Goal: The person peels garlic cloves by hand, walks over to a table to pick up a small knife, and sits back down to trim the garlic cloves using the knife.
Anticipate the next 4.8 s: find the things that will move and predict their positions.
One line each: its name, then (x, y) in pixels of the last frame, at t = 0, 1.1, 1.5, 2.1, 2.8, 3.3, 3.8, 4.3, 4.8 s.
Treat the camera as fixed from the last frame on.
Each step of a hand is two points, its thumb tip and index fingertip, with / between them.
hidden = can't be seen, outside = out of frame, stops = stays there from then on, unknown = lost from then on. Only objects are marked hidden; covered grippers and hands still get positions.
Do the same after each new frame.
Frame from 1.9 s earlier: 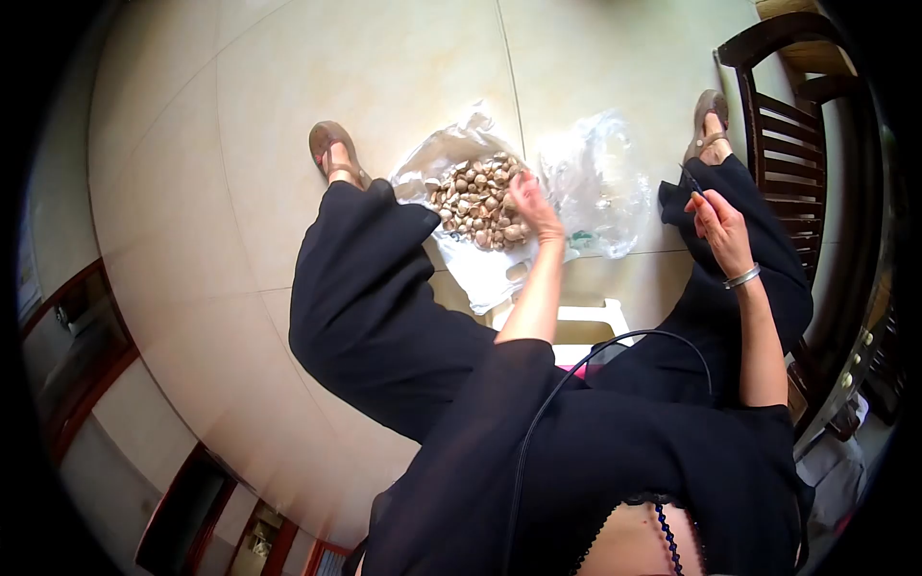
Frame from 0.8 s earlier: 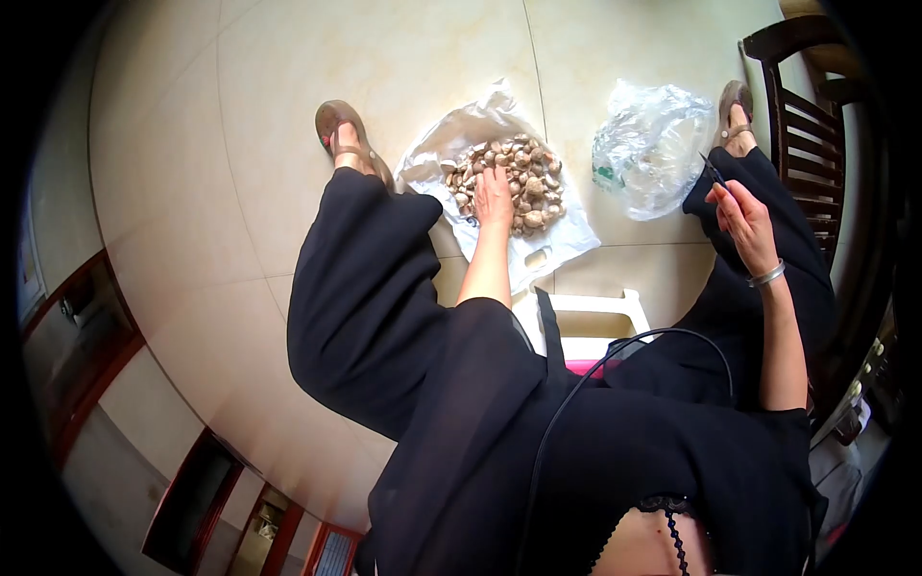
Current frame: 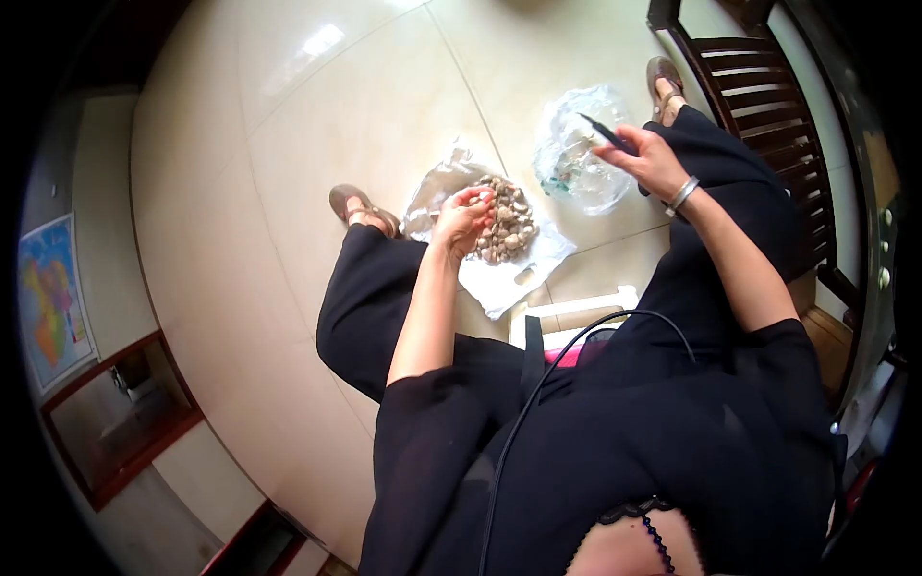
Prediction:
small dark-handled knife: (609, 135) (621, 114) (620, 113) (604, 126) (606, 128) (612, 138) (615, 147) (634, 138) (633, 122)
garlic clove: (483, 199) (601, 138) (597, 133) (586, 119) (587, 122) (588, 130) (589, 140) (605, 143) (607, 142)
left hand: (491, 200)/(489, 192) (591, 132)/(594, 133) (593, 132)/(595, 132) (580, 122)/(582, 116) (581, 124)/(581, 119) (583, 134)/(585, 129) (589, 144)/(589, 140) (600, 142)/(597, 141) (600, 140)/(597, 140)
right hand: (603, 151)/(607, 153) (616, 139)/(614, 140) (620, 128)/(619, 126) (617, 143)/(615, 132) (619, 142)/(619, 133) (623, 151)/(622, 143) (624, 162)/(624, 156) (621, 144)/(618, 140) (620, 141)/(616, 147)

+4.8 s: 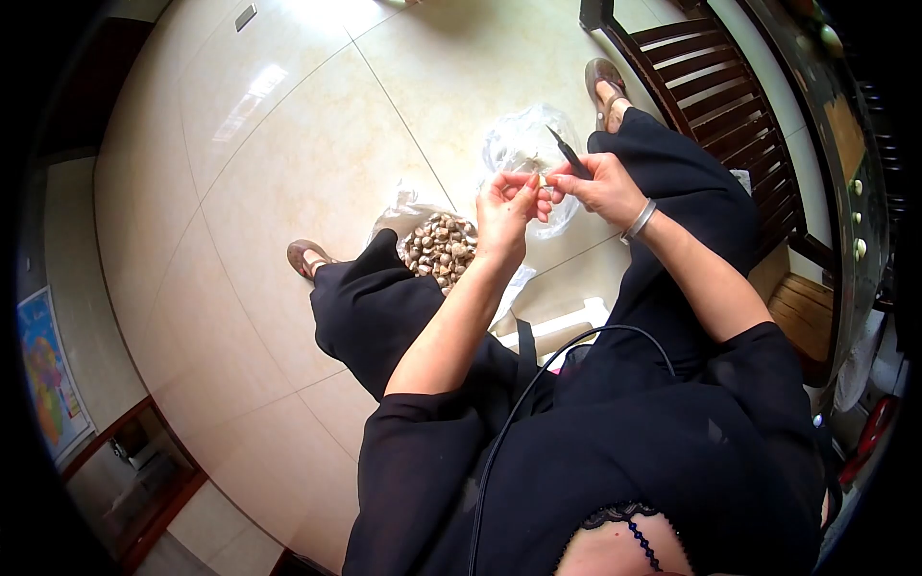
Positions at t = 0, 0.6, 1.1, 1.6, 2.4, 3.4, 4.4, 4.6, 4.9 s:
small dark-handled knife: (569, 154) (571, 155) (575, 151) (586, 144) (576, 150) stops
right hand: (556, 178)/(553, 184) (561, 184)/(557, 187) (562, 182)/(562, 186) (568, 173)/(567, 175) (565, 160)/(568, 150) (555, 176)/(555, 168) stops

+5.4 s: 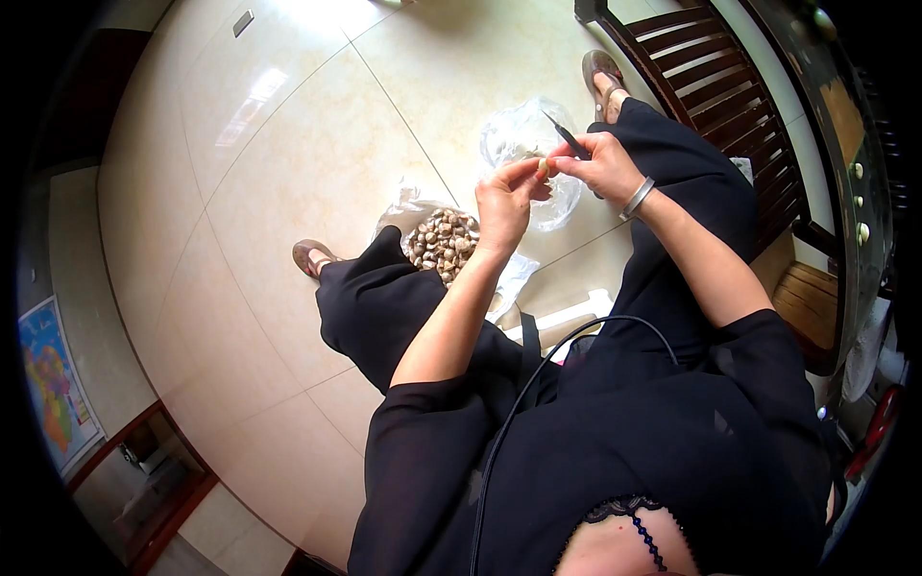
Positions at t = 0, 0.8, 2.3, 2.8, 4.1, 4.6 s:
small dark-handled knife: (568, 138) (580, 132) (569, 139) (564, 152) (583, 124) (573, 140)
left hand: (542, 170)/(547, 165) (540, 169)/(544, 153) (540, 169)/(534, 157) (539, 172)/(532, 163) (528, 163)/(530, 152) (525, 159)/(531, 153)
right hand: (556, 163)/(555, 159) (564, 150)/(567, 146) (552, 160)/(550, 156) (549, 167)/(548, 161) (564, 145)/(564, 142) (558, 151)/(560, 143)

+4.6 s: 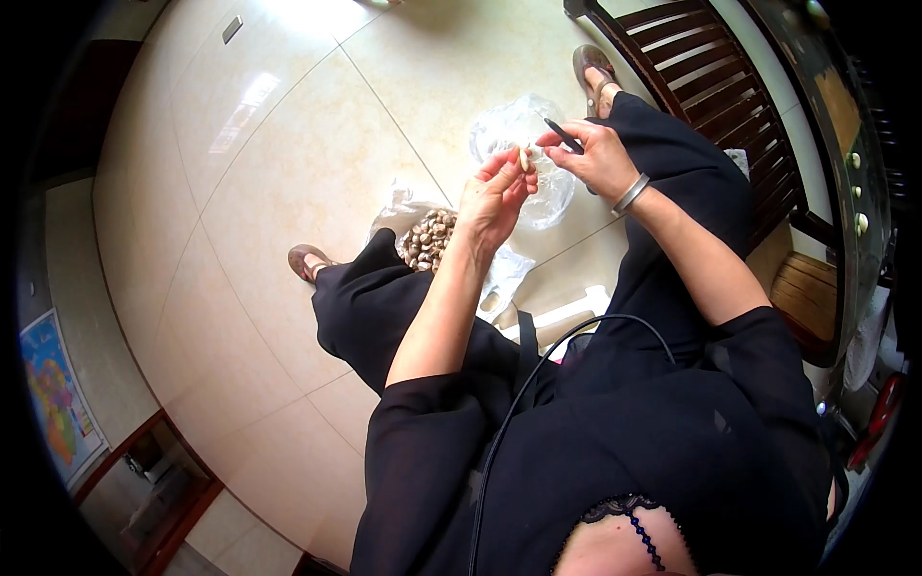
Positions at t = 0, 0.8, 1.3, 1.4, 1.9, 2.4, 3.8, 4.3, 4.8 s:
small dark-handled knife: (563, 137) (558, 147) (550, 153) (551, 155) (549, 157) (555, 150) (559, 130) stops
left hand: (515, 158)/(521, 152) (518, 160)/(523, 156) (519, 163)/(524, 160) (520, 163)/(524, 162) (521, 165)/(523, 164) (522, 166)/(525, 162) (530, 170)/(528, 157) (531, 171)/(529, 158) (515, 162)/(517, 157)
right hand: (549, 149)/(551, 140) (540, 165)/(542, 153) (539, 171)/(541, 159) (540, 171)/(541, 160) (539, 175)/(540, 164) (544, 164)/(546, 157) (541, 155)/(539, 156) (545, 151)/(544, 155) (549, 143)/(546, 136)

